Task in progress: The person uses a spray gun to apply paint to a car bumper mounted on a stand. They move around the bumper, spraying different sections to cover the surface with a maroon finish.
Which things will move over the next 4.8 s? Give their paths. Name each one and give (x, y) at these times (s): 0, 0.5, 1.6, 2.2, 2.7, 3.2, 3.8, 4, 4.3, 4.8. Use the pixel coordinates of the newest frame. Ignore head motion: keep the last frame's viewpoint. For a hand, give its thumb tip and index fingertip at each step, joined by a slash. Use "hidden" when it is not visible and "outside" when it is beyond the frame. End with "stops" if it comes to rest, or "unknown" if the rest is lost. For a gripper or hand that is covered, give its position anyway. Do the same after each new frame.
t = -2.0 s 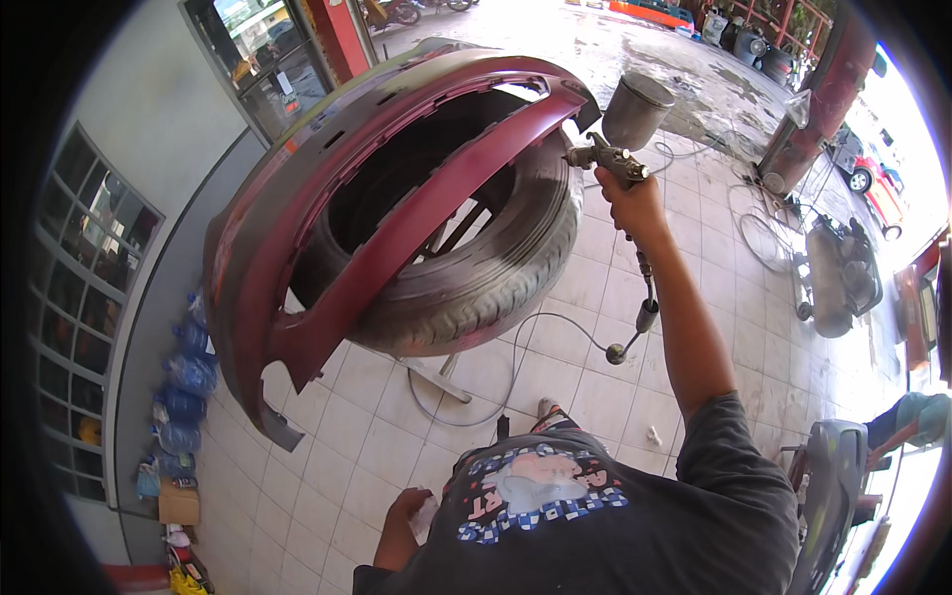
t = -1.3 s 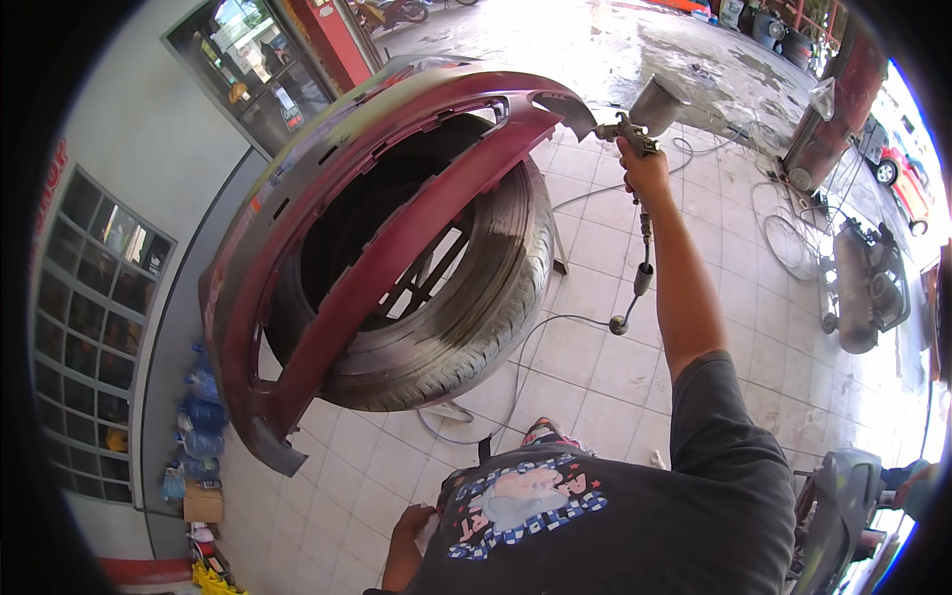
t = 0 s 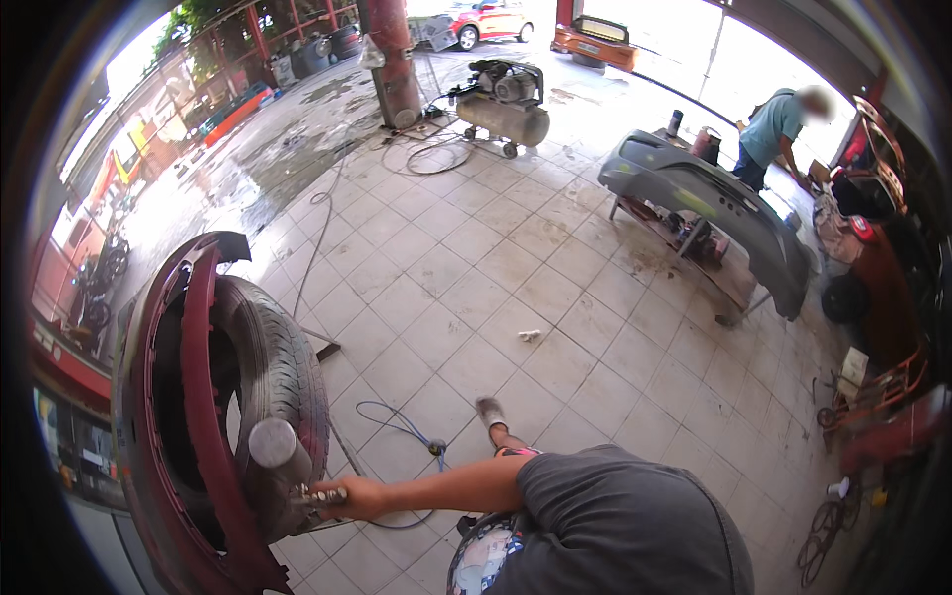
metal paint spray gun: (293, 479) (396, 587) outside outside outside outside outside outside outside outside
blue air hose with ball filter: (424, 440) (516, 550) outside outside outside outside outside outside outside outside
left hand: (418, 534)/(438, 535) outside/(453, 590) outside outside outside outside outside outside outside outside
right hand: (326, 516)/(306, 496) outside outside outside outside outside outside outside outside outside

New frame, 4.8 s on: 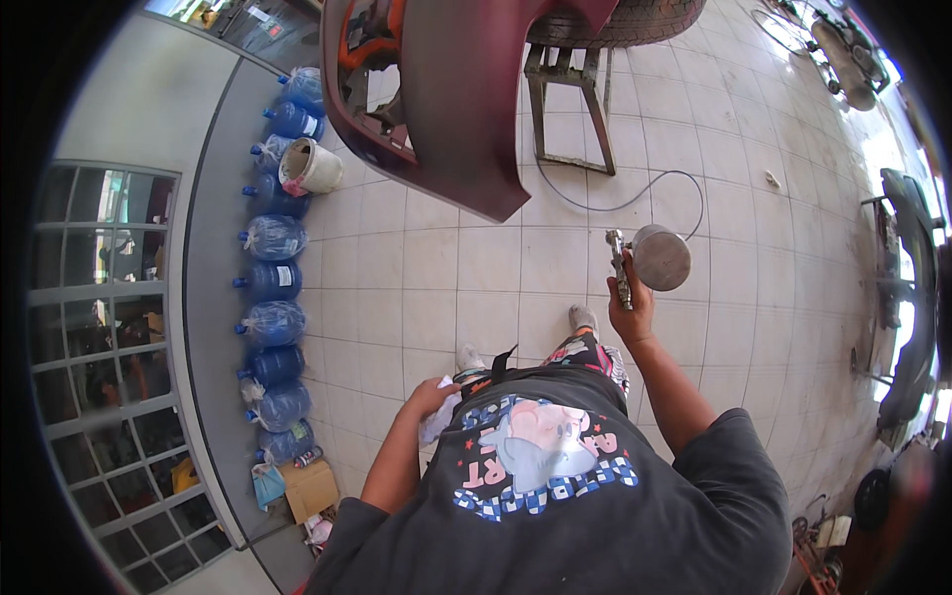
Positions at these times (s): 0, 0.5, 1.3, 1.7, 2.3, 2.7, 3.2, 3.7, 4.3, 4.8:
metal paint spray gun: (637, 262) (506, 326) (443, 270) (408, 292) (359, 257) (418, 259) (445, 256) (417, 226) (389, 218) (437, 208)
white cloth rag: (437, 414) (356, 403) (390, 354) (373, 323) (338, 320) (348, 315) (369, 311) (349, 311) (328, 305) (366, 306)
blue air hose with ball filter: (696, 223) (541, 396) (464, 391) (420, 369) (376, 345) (356, 333) (371, 323) (365, 328) (351, 297) (353, 301)
left hand: (458, 387)/(451, 390) (354, 372)/(364, 377) (418, 331)/(444, 326) (381, 342)/(409, 314) (326, 319)/(363, 323) (357, 326)/(388, 323) (381, 308)/(399, 302) (377, 336)/(404, 335) (373, 290)/(382, 283) (370, 295)/(379, 291)
right hand: (612, 280)/(624, 252) (487, 350)/(495, 329) (390, 287)/(429, 267) (359, 289)/(394, 278) (327, 258)/(357, 255) (387, 252)/(412, 253) (412, 242)/(442, 242) (384, 232)/(411, 227) (357, 224)/(386, 220) (400, 208)/(434, 206)

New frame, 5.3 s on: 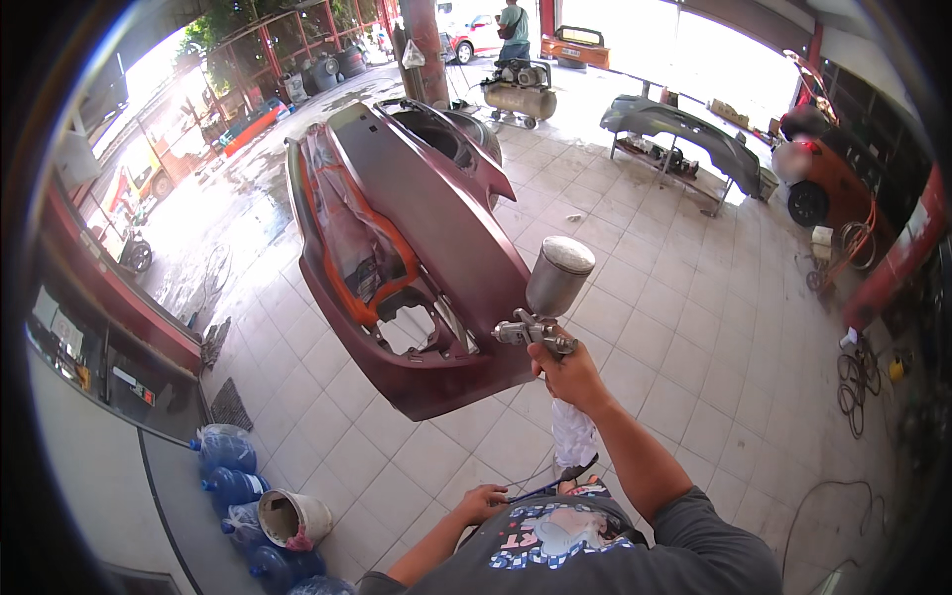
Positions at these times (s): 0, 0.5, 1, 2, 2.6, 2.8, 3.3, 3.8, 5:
metal paint spray gun: (544, 308) (598, 268) (548, 281) (533, 232) (503, 219) (489, 216) (514, 168) (375, 274) (198, 358)
white cloth rag: (573, 433) (602, 396) (577, 409) (562, 363) (534, 347) (533, 344) (525, 296) (434, 408) (223, 432)
blue air hose with ball filter: (535, 489) (557, 479) (545, 484) (544, 467) (546, 457) (543, 456) (529, 435) (455, 502) hidden
left hand: (507, 509)/(507, 504) (526, 501)/(528, 497) (517, 506)/(518, 501) (520, 498)/(524, 493) (520, 492)/(521, 491) (517, 491)/(519, 490) (513, 478)/(515, 479) (450, 526)/(451, 528) (254, 430)/(255, 414)
right hand: (531, 346)/(535, 336) (571, 299)/(587, 279) (528, 315)/(533, 302) (510, 266)/(517, 256) (482, 253)/(492, 234) (475, 251)/(481, 242) (486, 203)/(506, 183) (365, 327)/(362, 304) (198, 396)/(194, 364)

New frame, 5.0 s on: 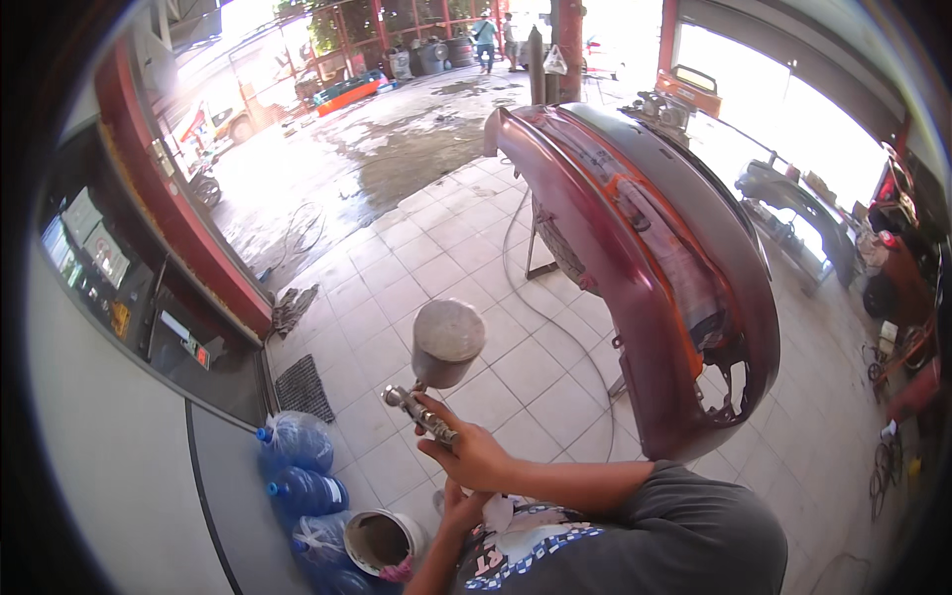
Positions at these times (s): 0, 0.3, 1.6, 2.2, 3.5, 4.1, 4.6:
metal paint spray gun: (431, 387) (426, 337) (822, 210) (784, 181) (637, 75) (621, 71) (685, 98)
white cloth rag: (498, 513) hidden (769, 336) (750, 257) (623, 118) (607, 109) (657, 149)
blue air hose with ball filter: hidden hidden (479, 306) (502, 198) (460, 101) (451, 99) (460, 117)
left hand: (493, 488)/(480, 462) (469, 452)/(456, 406) (427, 297)/(439, 305) (400, 165)/(416, 172) (404, 100)/(413, 106) (404, 102)/(411, 107) (417, 105)/(426, 111)
right hand: (423, 449)/(420, 396) (405, 400)/(411, 346) (793, 221)/(811, 229) (760, 187)/(778, 191) (624, 85)/(635, 89) (611, 80)/(617, 86) (669, 110)/(678, 118)

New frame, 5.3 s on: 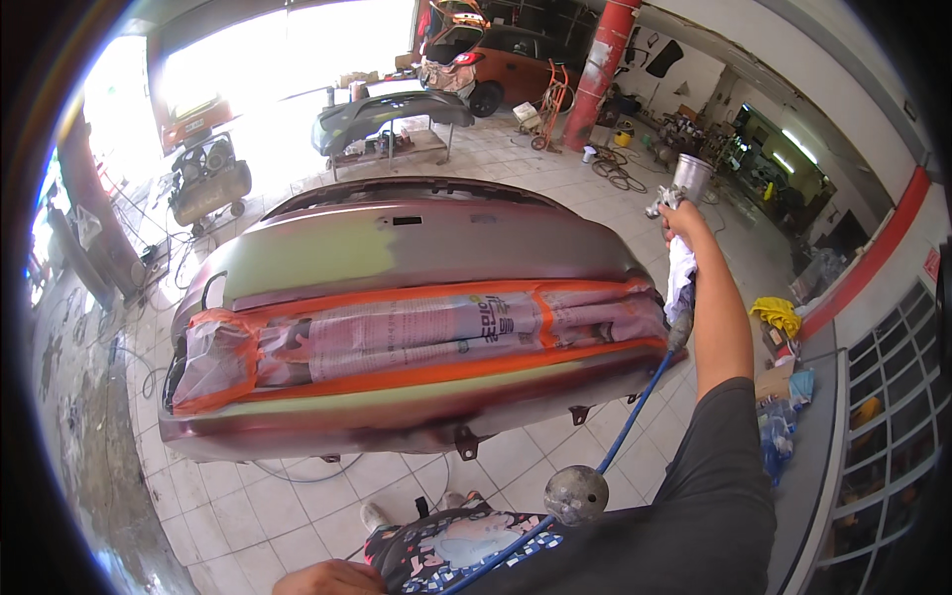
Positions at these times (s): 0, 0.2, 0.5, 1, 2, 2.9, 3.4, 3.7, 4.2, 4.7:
metal paint spray gun: (678, 190) (705, 200) (662, 183) (529, 136) (190, 188) (582, 162) (696, 213) (708, 214) (582, 186) (305, 198)
white cloth rag: (680, 274) (687, 287) (664, 281) (567, 261) (258, 290) (622, 307) (694, 321) (700, 322) (617, 344) (395, 386)
blue air hose with ball filter: (576, 495) (592, 488) (571, 548) outside outside outside (580, 565) (588, 557) outside outside
right hand: (657, 206)/(662, 212) (672, 216)/(685, 211) (637, 203)/(643, 208) (506, 169)/(516, 175) (189, 218)/(205, 219) (557, 195)/(570, 202) (672, 235)/(678, 241) (687, 234)/(696, 225) (560, 220)/(570, 225) (292, 238)/(323, 240)

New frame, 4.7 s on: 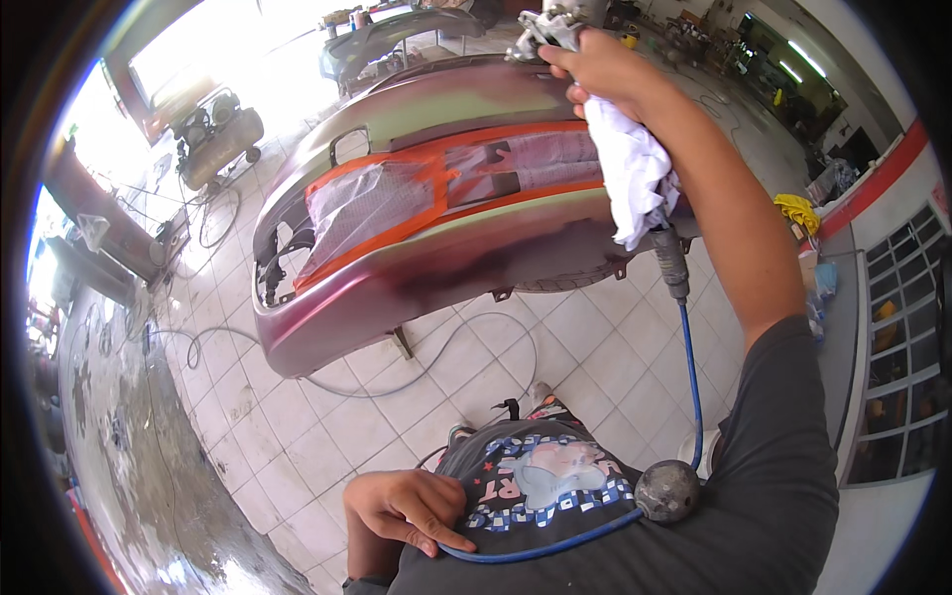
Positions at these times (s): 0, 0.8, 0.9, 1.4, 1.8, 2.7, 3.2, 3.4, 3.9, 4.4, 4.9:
metal paint spray gun: (552, 27) (537, 36) (592, 40) (725, 86) (748, 105) (724, 89) (615, 50) (537, 34) (501, 67) (701, 96) (752, 122)
white cloth rag: (631, 170) (621, 182) (659, 183) (742, 191) (755, 188) (734, 196) (665, 202) (612, 203) (598, 233) (725, 232) (758, 216)
blue air hose with ball filter: (666, 491) (681, 509) (704, 497) (764, 423) (769, 376) (739, 451) (661, 547) (645, 564) (636, 560) (718, 497) (764, 417)
left hand: (433, 555)/(473, 549) (453, 568)/(493, 562) (473, 564)/(514, 557) (594, 522)/(622, 506) (669, 474)/(686, 452) (570, 547)/(601, 524) outside/(501, 582) outside/(492, 588) outside/(496, 589) (534, 577)/(565, 558) (637, 515)/(651, 493)
right hand: (537, 54)/(556, 62) (520, 66)/(539, 73) (574, 67)/(587, 74) (706, 102)/(714, 114) (731, 119)/(735, 125) (704, 107)/(706, 111) (588, 83)/(597, 90) (510, 77)/(524, 81) (481, 114)/(498, 112) (680, 124)/(685, 126) (735, 136)/(739, 144)

